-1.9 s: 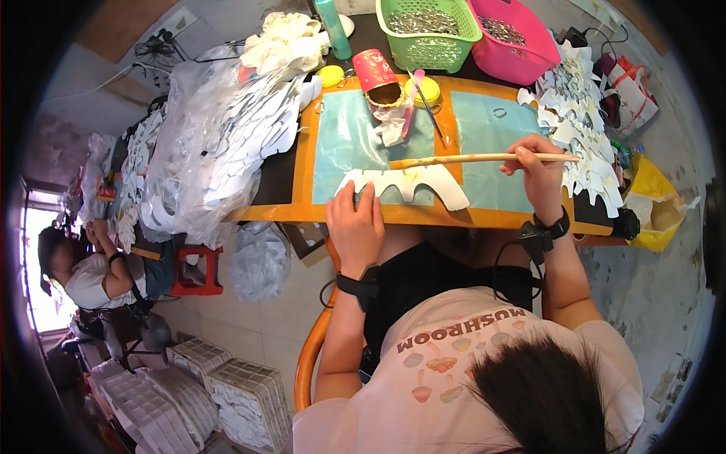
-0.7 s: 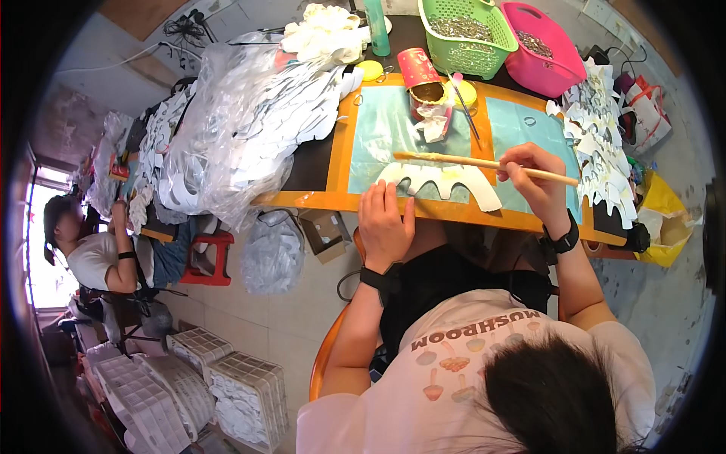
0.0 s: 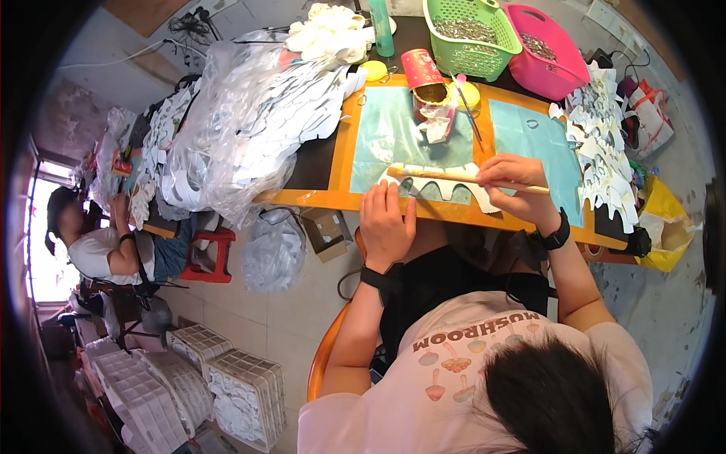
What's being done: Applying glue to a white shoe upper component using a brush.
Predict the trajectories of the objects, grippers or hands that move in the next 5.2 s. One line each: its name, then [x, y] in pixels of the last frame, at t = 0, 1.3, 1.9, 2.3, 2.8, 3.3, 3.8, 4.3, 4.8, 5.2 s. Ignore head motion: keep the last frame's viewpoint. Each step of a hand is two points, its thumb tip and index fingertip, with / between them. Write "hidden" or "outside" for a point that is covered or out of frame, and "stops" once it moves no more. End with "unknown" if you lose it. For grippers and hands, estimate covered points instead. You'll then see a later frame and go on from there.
long wooden glue brush: [468, 179] [470, 172] [477, 175] [495, 179] [521, 176] [524, 180] [551, 157] [482, 76] [474, 64] [528, 71]
right hand: [496, 188]/[488, 179] [489, 176]/[484, 170] [503, 181]/[497, 176] [518, 184]/[510, 177] [535, 183]/[529, 177] [545, 185]/[541, 181] [591, 159]/[581, 153] [473, 72]/[481, 79] [472, 55]/[477, 69] [544, 57]/[536, 65]

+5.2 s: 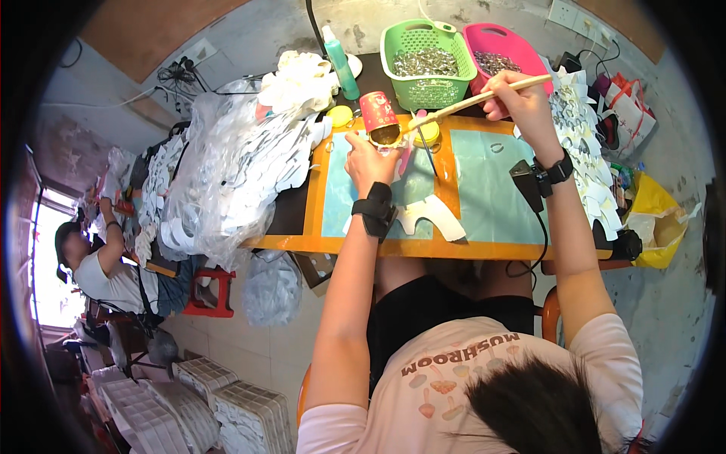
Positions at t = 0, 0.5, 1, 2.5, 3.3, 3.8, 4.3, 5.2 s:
long wooden glue brush: [476, 99] [468, 109] [487, 126] [428, 212] [456, 208] [476, 211] [497, 212] [472, 202]
left hand: [403, 150]/[363, 138] [377, 197]/[334, 178] [383, 243]/[353, 226] [395, 244]/[371, 226] [394, 244]/[372, 226] [392, 244]/[371, 226] [387, 242]/[371, 226] [430, 246]/[419, 230]
right hand: [491, 80]/[485, 91] [511, 109]/[500, 102] [518, 128]/[508, 126] [444, 210]/[439, 209] [464, 206]/[459, 207] [489, 207]/[484, 209] [514, 206]/[509, 209] [489, 188]/[487, 197]

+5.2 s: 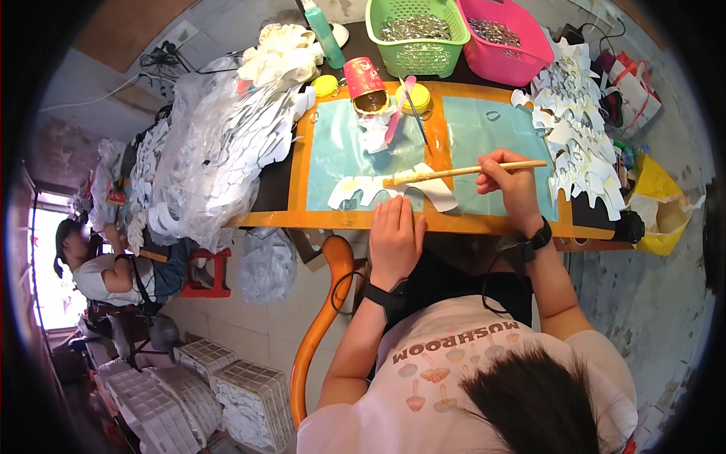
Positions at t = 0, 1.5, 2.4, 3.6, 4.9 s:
long wooden glue brush: [465, 171] [507, 161] [462, 80] [455, 27] [503, 174]
left hand: [421, 219]/[409, 201] [440, 219]/[438, 194] stops
right hand: [484, 157]/[482, 167] [522, 150]/[520, 161] [462, 69]/[464, 79] [512, 39]/[498, 38] [513, 175]/[516, 176]

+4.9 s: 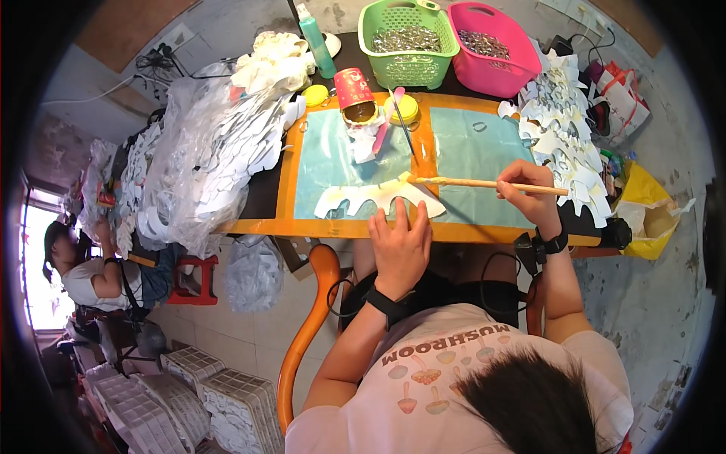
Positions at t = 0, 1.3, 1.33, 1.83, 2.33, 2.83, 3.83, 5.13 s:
long wooden glue brush: [488, 184] [469, 188] [465, 189] [473, 184] [490, 181] [488, 180] [448, 191] [430, 194]
right hand: [498, 185]/[501, 186] [478, 187]/[481, 188] [477, 188]/[480, 189] [493, 177]/[483, 171] [508, 173]/[495, 166] [507, 175]/[493, 171] [458, 190]/[444, 182] [441, 194]/[440, 191]

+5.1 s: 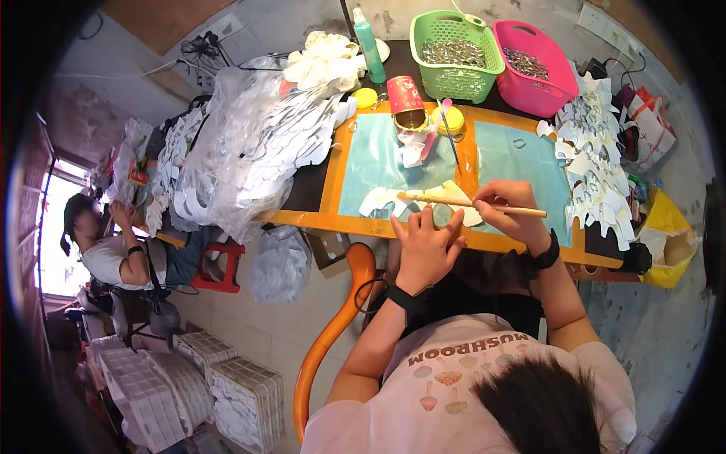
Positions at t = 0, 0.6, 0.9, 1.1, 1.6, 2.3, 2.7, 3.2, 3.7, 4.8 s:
long wooden glue brush: [472, 203] [497, 203] [517, 201] [527, 199] [580, 184] [629, 216] [628, 221] [594, 178] [540, 161] [547, 179]
white scalloped shoe upper piece: [422, 199] [422, 199] [422, 199] [422, 199] [426, 198] [547, 171] [571, 168] [557, 164] stops
left hand: [460, 240]/[462, 212] [459, 239]/[461, 213] [460, 238]/[461, 212] [459, 240]/[459, 213] [469, 229]/[463, 221] [550, 180]/[552, 173] [569, 193]/[555, 189] [310, 154]/[300, 156] [283, 147]/[274, 141] [179, 135]/[178, 139]
right hand: [482, 204]/[481, 201] [509, 200]/[507, 200] [530, 194]/[528, 197] [538, 192]/[536, 195] [607, 195]/[604, 193] [653, 247]/[649, 241] [651, 248]/[648, 241] [622, 196]/[617, 193] [576, 166]/[571, 165] [578, 184]/[575, 184]

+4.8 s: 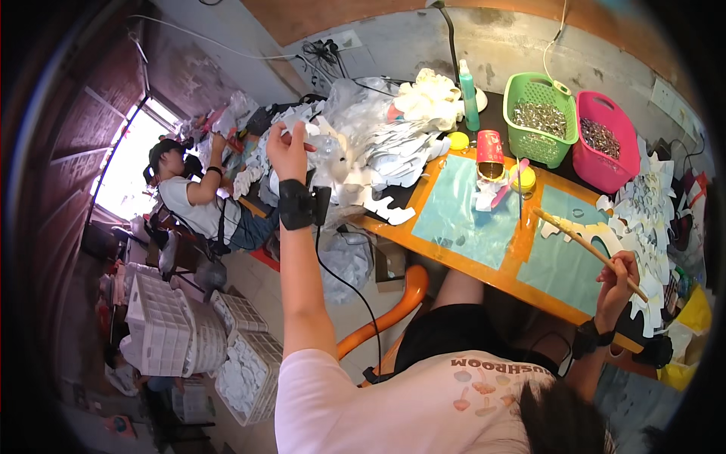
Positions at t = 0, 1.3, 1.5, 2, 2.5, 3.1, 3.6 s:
long wooden glue brush: [593, 250] [573, 207] [544, 168] [507, 155] [529, 150] [559, 162] [542, 172]
left hand: [302, 125]/[299, 127] [442, 225]/[445, 227] [471, 199]/[454, 174] [504, 185]/[470, 157] [500, 187]/[469, 159] stops
right hand: [618, 260]/[616, 260] [587, 205]/[582, 204] [542, 161]/[541, 169] [500, 153]/[508, 157] [525, 143]/[528, 152] [576, 153]/[571, 160] [545, 163]/[540, 170]

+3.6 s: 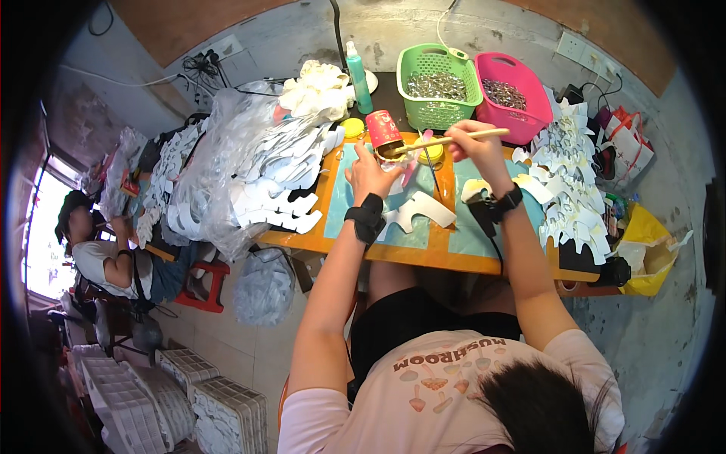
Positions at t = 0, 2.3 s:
long wooden glue brush: [449, 140] [433, 207]
left hand: [405, 170]/[365, 142] [394, 254]/[384, 232]
right hand: [451, 129]/[447, 138] [440, 207]/[438, 205]

